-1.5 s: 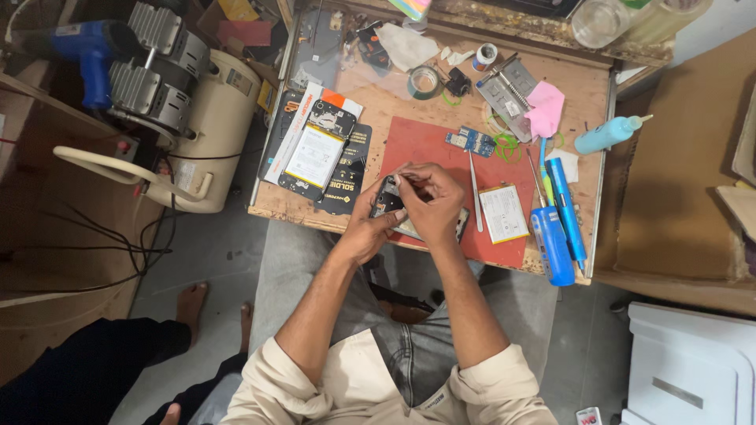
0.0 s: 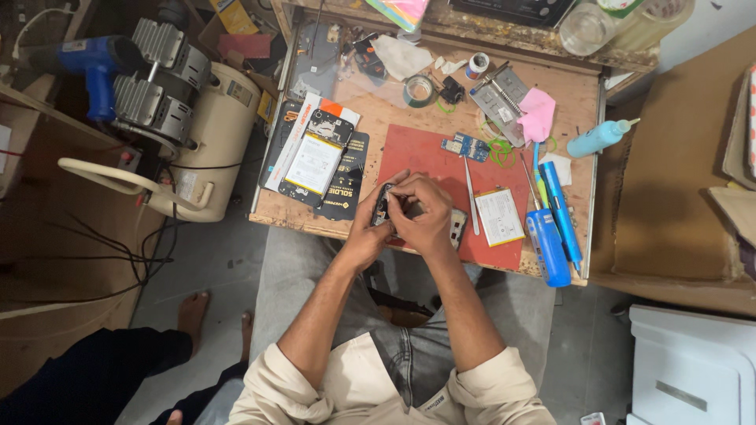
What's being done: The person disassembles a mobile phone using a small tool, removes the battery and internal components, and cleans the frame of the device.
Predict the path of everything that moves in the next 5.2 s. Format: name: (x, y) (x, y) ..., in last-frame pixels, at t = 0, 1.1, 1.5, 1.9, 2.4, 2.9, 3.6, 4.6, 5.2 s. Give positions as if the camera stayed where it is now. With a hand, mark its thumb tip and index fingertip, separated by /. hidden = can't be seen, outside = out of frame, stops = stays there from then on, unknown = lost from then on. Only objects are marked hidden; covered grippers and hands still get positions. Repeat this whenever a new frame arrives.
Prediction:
grey phone frame: (387, 208) (388, 211) (386, 210) (393, 210) (401, 210) (411, 198) (419, 206) (421, 217) (420, 216)
small metal blade tool: hidden hidden hidden hidden (412, 189) (480, 184) (479, 199) (494, 190) (465, 179)
left hand: (395, 226)/(404, 174) (396, 225)/(402, 177) (402, 217)/(405, 175) (398, 219)/(402, 176) (403, 217)/(393, 169) (386, 208)/(374, 163) (384, 213)/(387, 169) (404, 234)/(415, 188) (408, 224)/(418, 206)
right hand: (391, 194)/(395, 190) (394, 187)/(400, 187) (392, 189)/(399, 188) (406, 191)/(414, 192) (414, 189)/(422, 191) (476, 182)/(485, 186) (484, 202)/(499, 199) (483, 177)/(488, 175) (460, 178)/(463, 176)

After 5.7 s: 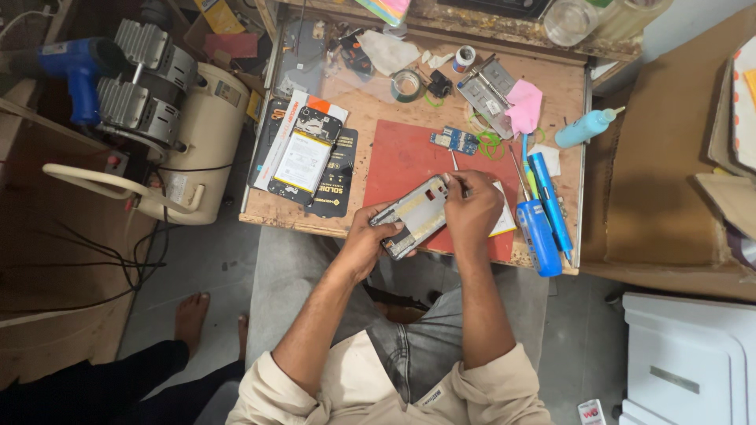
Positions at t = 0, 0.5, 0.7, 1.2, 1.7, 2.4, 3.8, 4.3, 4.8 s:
small metal blade tool: (454, 177) hidden hidden hidden hidden (396, 215) hidden hidden (431, 189)
right hand: (451, 177)/(455, 174) (434, 187)/(437, 185) (447, 173)/(449, 176) (421, 205)/(419, 201) (419, 193)/(422, 194) (400, 213)/(406, 213) (413, 200)/(418, 204) (401, 213)/(409, 215) (426, 193)/(427, 187)

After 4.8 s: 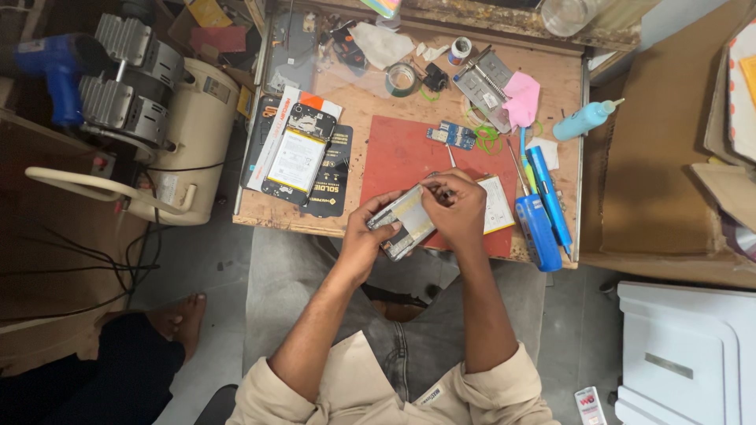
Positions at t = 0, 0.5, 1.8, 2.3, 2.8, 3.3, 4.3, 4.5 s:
small metal blade tool: (428, 185) (431, 182) (446, 171) (449, 172) (453, 173) (436, 182) stops
right hand: (423, 190)/(424, 183) (426, 184)/(429, 178) (440, 170)/(445, 173) (427, 177)/(430, 180) (447, 174)/(449, 172) (434, 180)/(439, 180) stops

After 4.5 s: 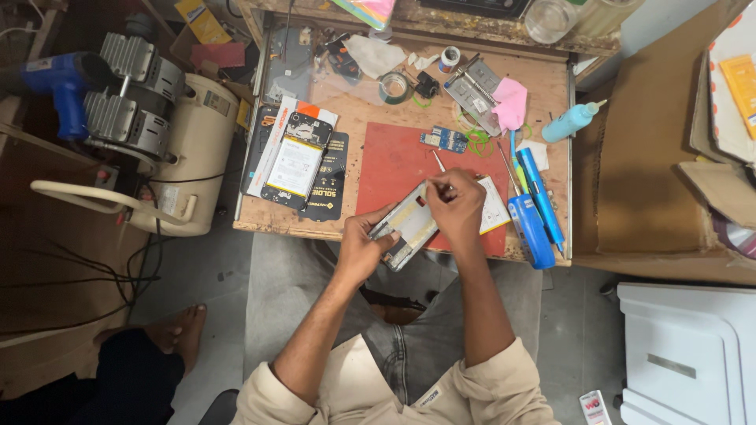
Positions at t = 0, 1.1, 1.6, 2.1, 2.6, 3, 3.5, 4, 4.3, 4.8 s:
small metal blade tool: (432, 182) (429, 182) (421, 186) (428, 180) (426, 180) (428, 180) (431, 179) (434, 181) (427, 185) (420, 191)

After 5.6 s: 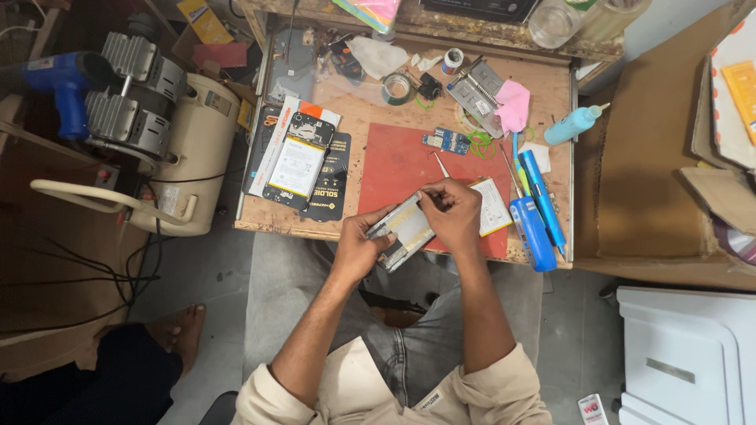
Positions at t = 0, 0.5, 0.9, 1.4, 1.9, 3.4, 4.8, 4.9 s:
small metal blade tool: (424, 190) (421, 195) (417, 200) (412, 207) (412, 206) hidden (403, 210) (404, 209)
right hand: (421, 192)/(424, 190) (419, 193)/(423, 194) (403, 208)/(410, 212) (408, 208)/(411, 205) (408, 205)/(411, 204) (402, 214)/(402, 208) stops

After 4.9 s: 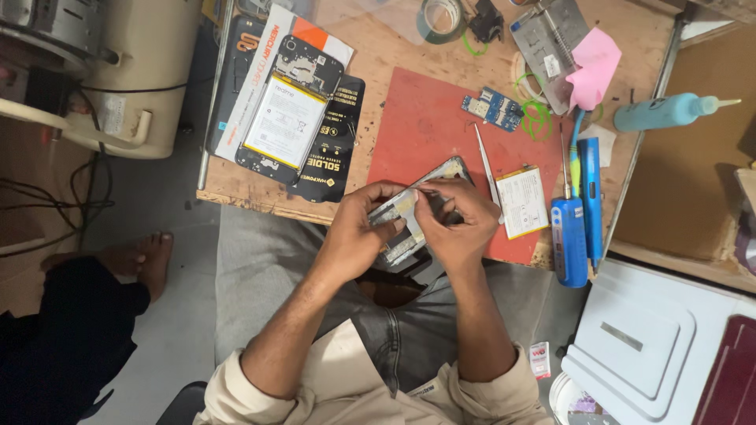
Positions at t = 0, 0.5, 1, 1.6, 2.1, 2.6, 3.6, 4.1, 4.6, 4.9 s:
grey phone frame: (411, 213) (410, 214) (409, 216) (412, 214) (411, 213) (411, 216) (463, 263) (409, 202) stops
small metal blade tool: (422, 190) (422, 191) (420, 191) (420, 190) (421, 189) hidden hidden (472, 180) (466, 176) (461, 175)
left hand: (402, 225)/(408, 199) (403, 226)/(406, 202) (402, 227)/(405, 205) (399, 227)/(403, 204) (402, 226)/(406, 204) (404, 226)/(408, 205) (410, 291)/(421, 245) (400, 215)/(397, 179) (405, 219)/(402, 170) (399, 221)/(401, 172)
right hand: (418, 195)/(424, 184) (418, 194)/(426, 186) (415, 194)/(423, 189) (424, 186)/(432, 182) (421, 192)/(424, 184) (422, 192)/(424, 184) (564, 192)/(568, 195) (463, 184)/(469, 173) (458, 179)/(460, 173) (454, 177)/(459, 170)

